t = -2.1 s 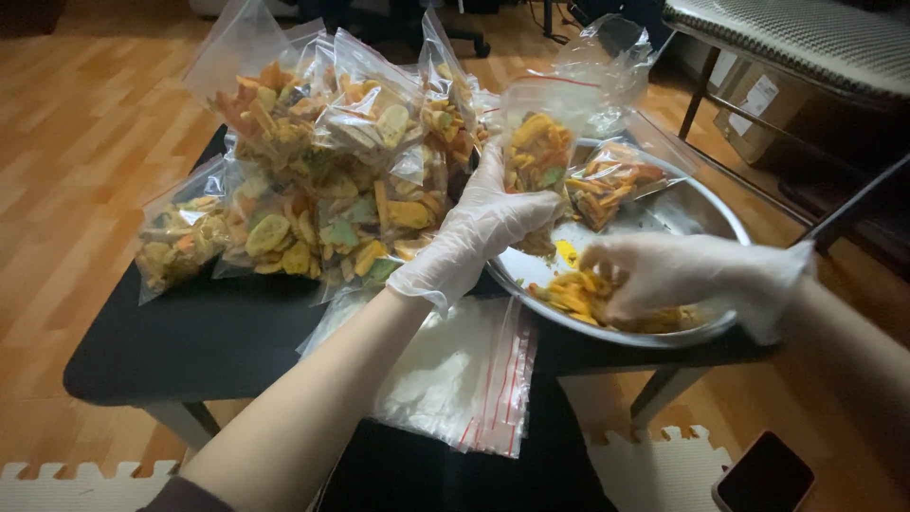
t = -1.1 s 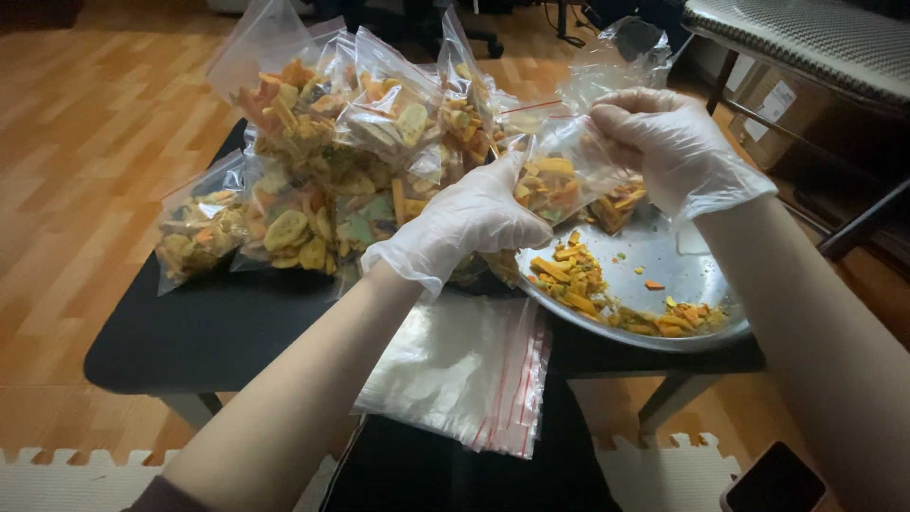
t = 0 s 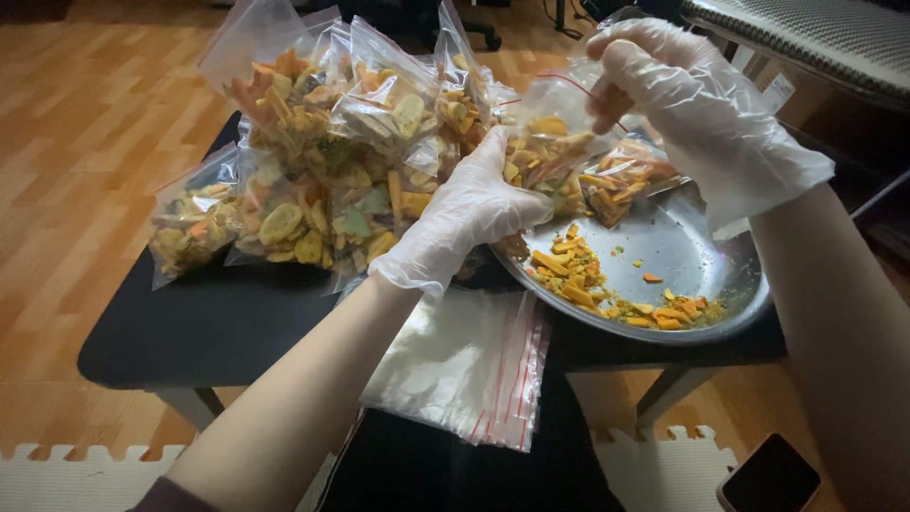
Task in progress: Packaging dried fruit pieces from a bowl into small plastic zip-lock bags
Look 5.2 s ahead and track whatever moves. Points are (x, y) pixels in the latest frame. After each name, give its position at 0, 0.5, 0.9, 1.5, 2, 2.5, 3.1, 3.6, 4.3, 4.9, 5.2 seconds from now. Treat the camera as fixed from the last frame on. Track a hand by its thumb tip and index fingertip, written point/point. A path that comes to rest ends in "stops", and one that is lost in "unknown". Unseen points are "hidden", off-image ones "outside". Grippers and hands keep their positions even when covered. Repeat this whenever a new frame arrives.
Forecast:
clear zip-lock bag of dried fruit: (543, 164) (537, 161) (543, 157) (562, 158) (565, 162) (573, 169) (575, 177) (541, 157) (536, 176) (533, 186) (536, 187)
handful of dried fruit pieces: (566, 265) (566, 265) (565, 265) (619, 65) (581, 112) hidden hidden hidden hidden hidden hidden
handful of dried fruit pieces: hidden hidden hidden hidden hidden hidden hidden hidden (594, 292) (569, 272) (548, 256)
left hand: (534, 210)/(536, 149) (522, 202)/(525, 145) (550, 205)/(526, 143) (560, 214)/(561, 148) (562, 210)/(550, 163) (588, 228)/(568, 164) (586, 229)/(568, 164) (532, 195)/(528, 151) (539, 223)/(531, 160) (529, 230)/(538, 163) (527, 236)/(545, 169)
right hand: (603, 57)/(580, 65) (584, 199)/(585, 180) (573, 299)/(544, 265) (617, 82)/(613, 64) (637, 39)/(605, 84) (637, 59)/(597, 135) (637, 109)/(619, 103) (587, 218)/(574, 230) (631, 312)/(585, 258) (568, 298)/(544, 266) (529, 292)/(516, 250)

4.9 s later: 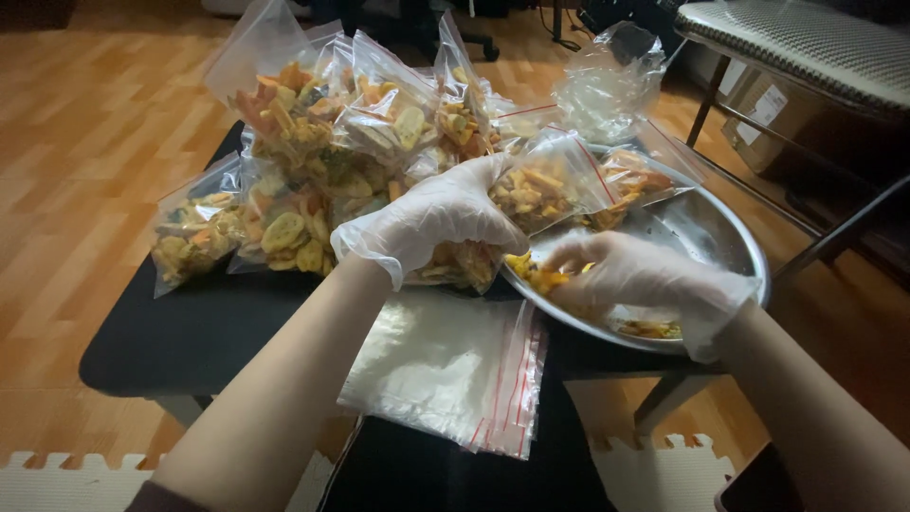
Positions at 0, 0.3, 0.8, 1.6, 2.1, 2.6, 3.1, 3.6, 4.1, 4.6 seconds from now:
clear zip-lock bag of dried fruit: (529, 198) (532, 199) (537, 201) (535, 201) (536, 200) (534, 200) (541, 196) (523, 221) (512, 222) (512, 224)
handful of dried fruit pieces: (564, 282) (544, 266) (624, 175) (589, 148) (585, 147) hidden hidden hidden hidden hidden
left hand: (525, 241)/(534, 176) (524, 247)/(541, 181) (518, 256)/(551, 189) (531, 249)/(549, 169) (535, 249)/(552, 181) (548, 246)/(551, 174) (568, 218)/(567, 118) (566, 166)/(566, 170) (551, 161)/(546, 163) (550, 163)/(541, 172)
right hand: (564, 308)/(540, 275) (526, 302)/(513, 260) (605, 217)/(595, 175) (586, 157)/(578, 167) (584, 158)/(577, 162) (625, 134)/(608, 151) (586, 175)/(584, 190) (581, 198)/(600, 213) (573, 251)/(544, 243) (588, 259)/(563, 258)

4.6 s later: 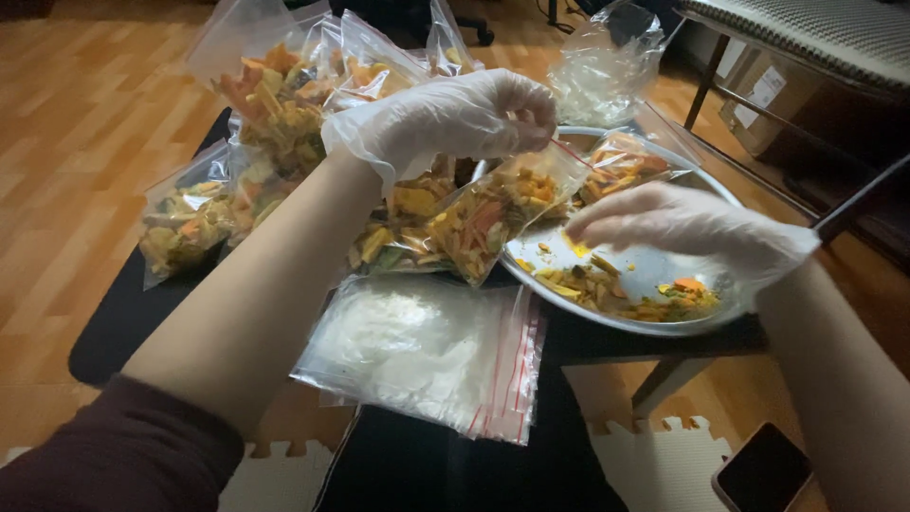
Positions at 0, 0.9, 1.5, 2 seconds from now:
handful of dried fruit pieces: hidden (570, 277) (564, 258) (618, 116)
left hand: (544, 142)/(536, 152) (543, 142)/(537, 149) (550, 138)/(544, 147) (580, 145)/(571, 152)
right hand: (583, 241)/(559, 241) (566, 259)/(536, 224) (574, 277)/(540, 259) (605, 146)/(592, 127)

